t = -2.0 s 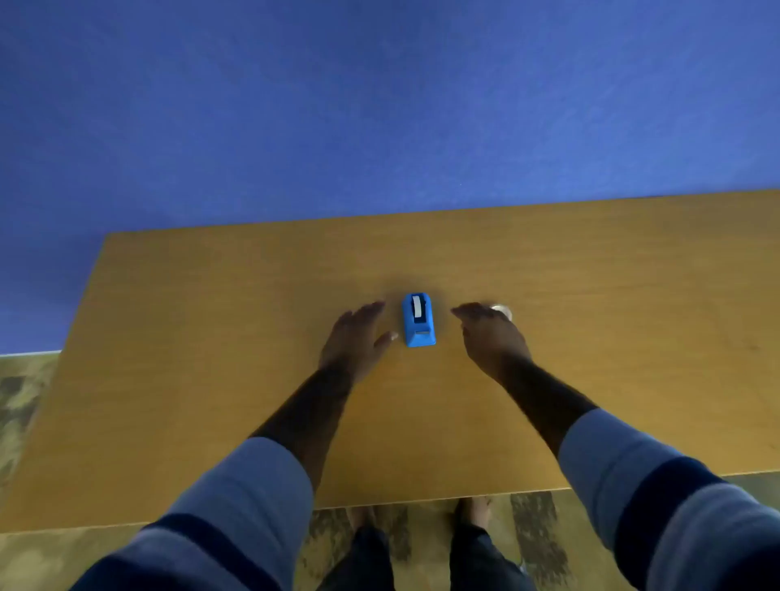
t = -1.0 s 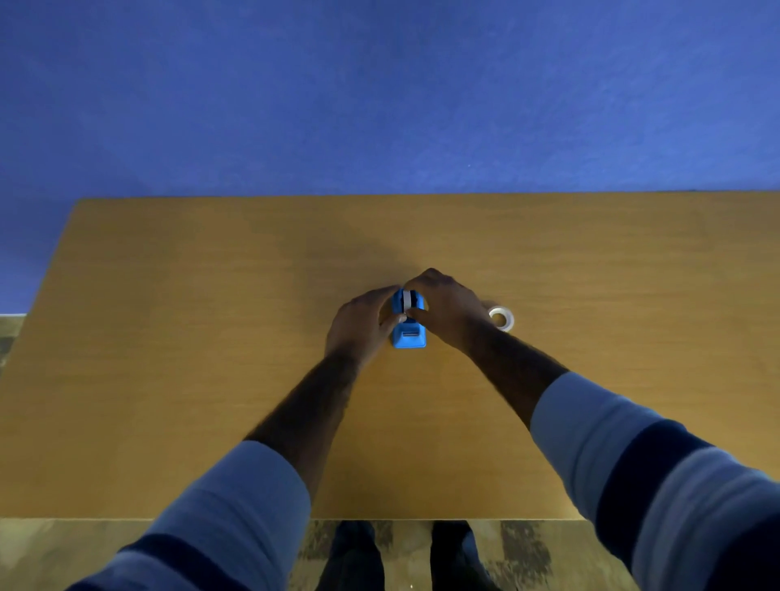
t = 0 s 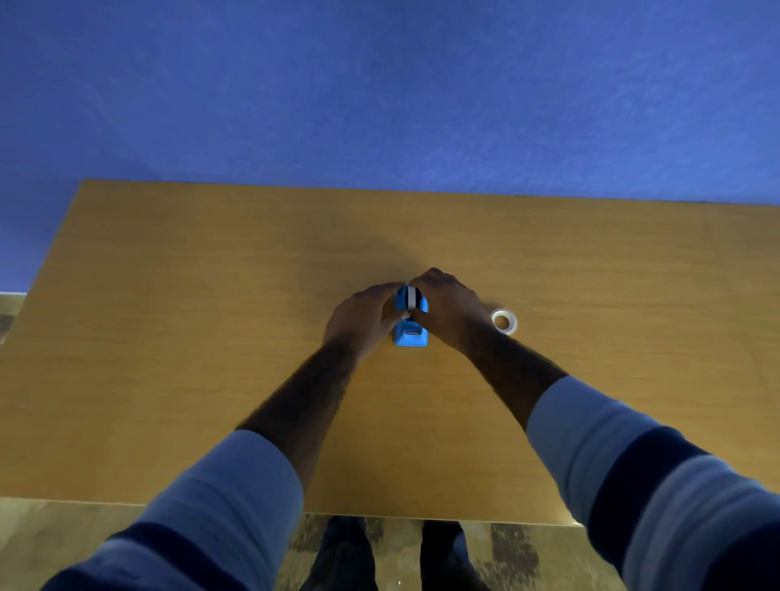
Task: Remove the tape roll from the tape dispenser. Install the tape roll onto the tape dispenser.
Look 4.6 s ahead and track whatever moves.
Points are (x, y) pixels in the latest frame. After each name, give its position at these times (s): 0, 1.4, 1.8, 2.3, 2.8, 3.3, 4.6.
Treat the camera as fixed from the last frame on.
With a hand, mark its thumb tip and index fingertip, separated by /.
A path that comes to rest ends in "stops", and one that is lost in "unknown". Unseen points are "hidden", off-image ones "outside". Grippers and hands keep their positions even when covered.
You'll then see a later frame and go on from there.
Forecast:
thin white tape roll: (412, 297) (406, 263) (404, 245) (405, 235) stops
black dispenser hub: (417, 299) (415, 265) (423, 258) (430, 264) (425, 260) (414, 263) (411, 273)
left hand: (406, 311)/(400, 279) (404, 265)/(409, 259) (402, 244)/(403, 243) (400, 229)/(397, 233) (402, 228)/(394, 236) (400, 265)/(407, 286) (408, 273)/(409, 274)
right hand: (412, 313)/(412, 291) (412, 269)/(413, 263) (421, 267)/(424, 262) (431, 272)/(431, 263) (426, 269)/(426, 259) (416, 274)/(415, 262) (491, 300)/(489, 284)

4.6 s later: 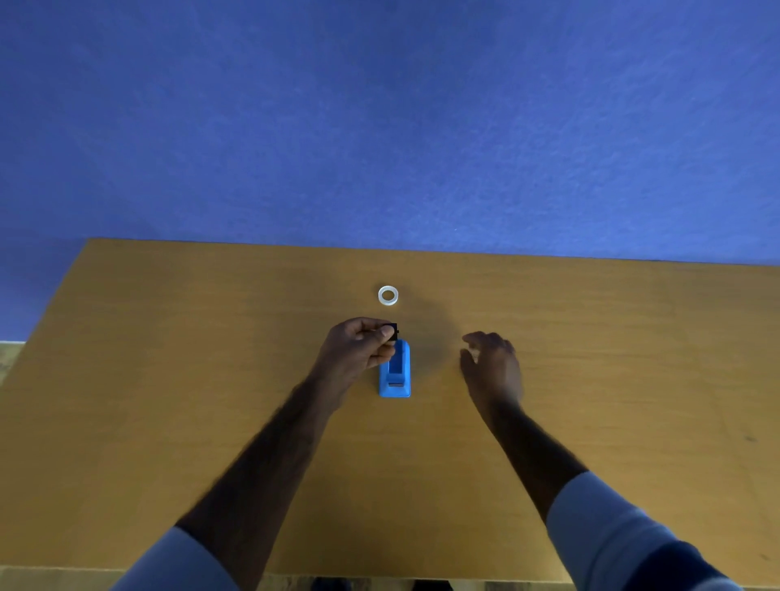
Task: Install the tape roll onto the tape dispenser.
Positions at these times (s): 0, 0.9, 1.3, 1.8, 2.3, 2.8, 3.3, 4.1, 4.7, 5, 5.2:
black dispenser hub: (392, 330) (392, 330) (397, 329) (396, 324) (403, 322) (401, 327) (401, 326) (396, 348) stops
thicker whitish tape roll: hidden (428, 331) (406, 329) (401, 323) (400, 321) (398, 327) (399, 325) (399, 347) stops
left hand: (390, 330)/(391, 330) (388, 328)/(389, 333) (391, 324)/(394, 331) (389, 323)/(395, 324) (391, 328)/(397, 323) (394, 334)/(395, 331) (393, 331)/(395, 325) (387, 352)/(395, 341) (386, 352)/(390, 342) stops
right hand: (468, 353)/(466, 338) (418, 340)/(424, 316) (396, 341)/(400, 305) (394, 330)/(396, 302) (396, 333)/(400, 302) (394, 341)/(393, 313) (409, 327)/(404, 320) (404, 353)/(401, 347) stops

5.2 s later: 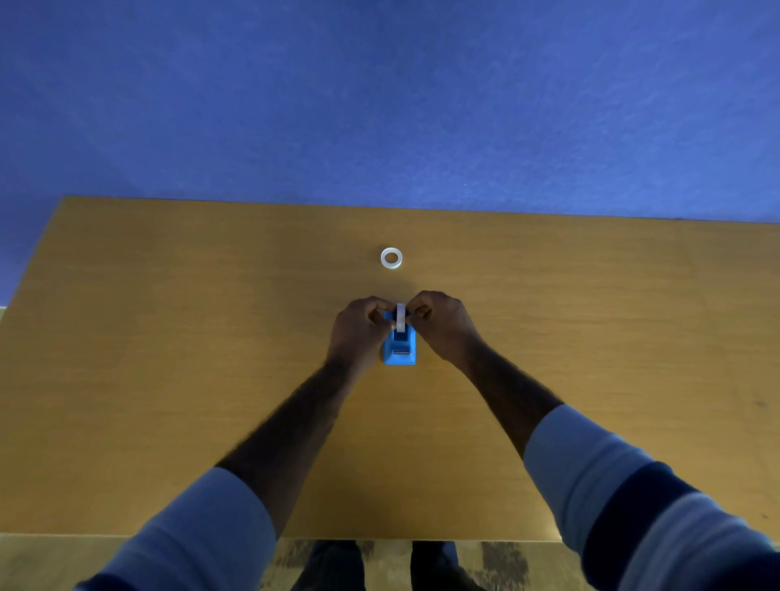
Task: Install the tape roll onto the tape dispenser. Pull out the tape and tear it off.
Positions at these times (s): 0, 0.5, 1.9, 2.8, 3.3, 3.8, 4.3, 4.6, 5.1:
left hand: (389, 322)/(395, 314) (385, 322)/(392, 313) (398, 336)/(398, 308) stops

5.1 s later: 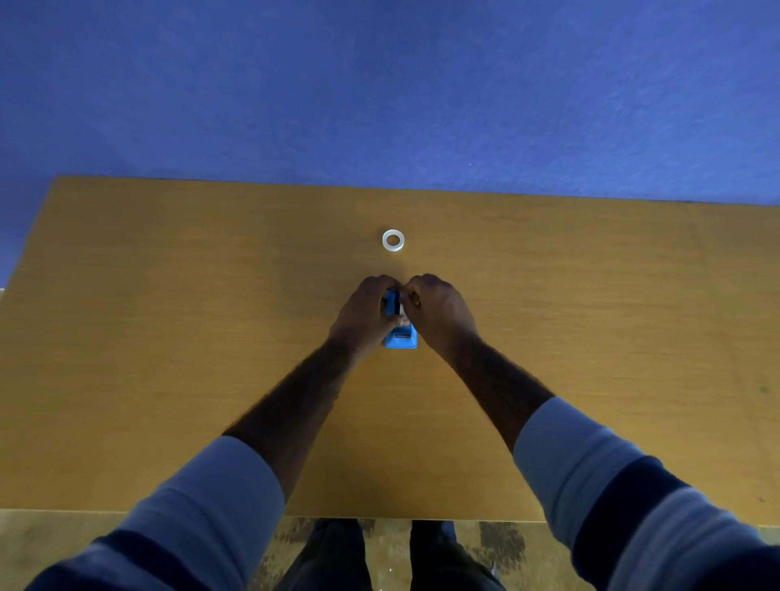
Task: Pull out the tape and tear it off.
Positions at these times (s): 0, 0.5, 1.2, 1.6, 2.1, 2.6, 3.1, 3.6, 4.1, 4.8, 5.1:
left hand: (403, 322)/(402, 294) (406, 319)/(401, 292) (405, 322)/(401, 296) (404, 323)/(400, 296) (405, 322)/(400, 294) (404, 324)/(401, 296) (404, 322)/(401, 296) (406, 315)/(404, 294) (402, 306)/(408, 292) stops

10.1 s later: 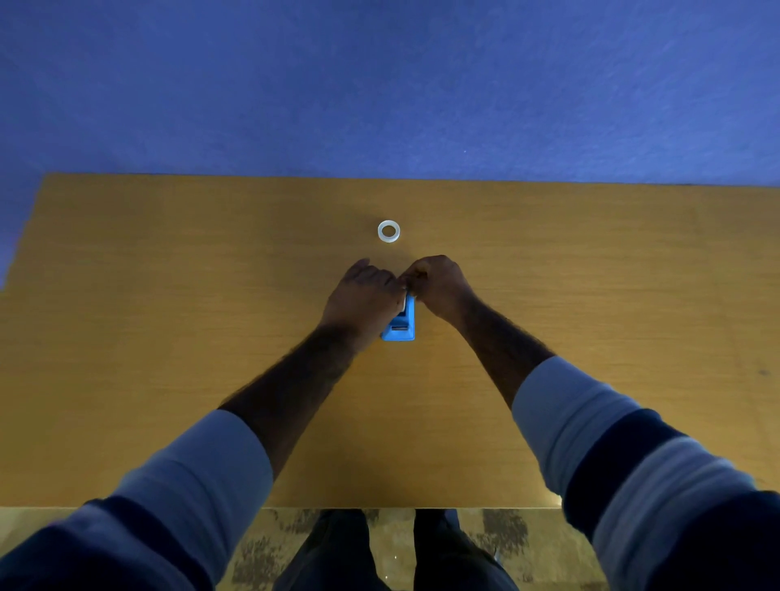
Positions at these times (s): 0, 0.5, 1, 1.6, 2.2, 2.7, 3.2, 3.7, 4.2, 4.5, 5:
left hand: (394, 294)/(392, 294) (406, 301)/(394, 286) (402, 284)/(391, 292) (397, 281)/(389, 287) (392, 296)/(392, 294) (390, 293)/(390, 292) (399, 284)/(390, 289) (398, 286)/(398, 289) (404, 313)/(401, 286) stops

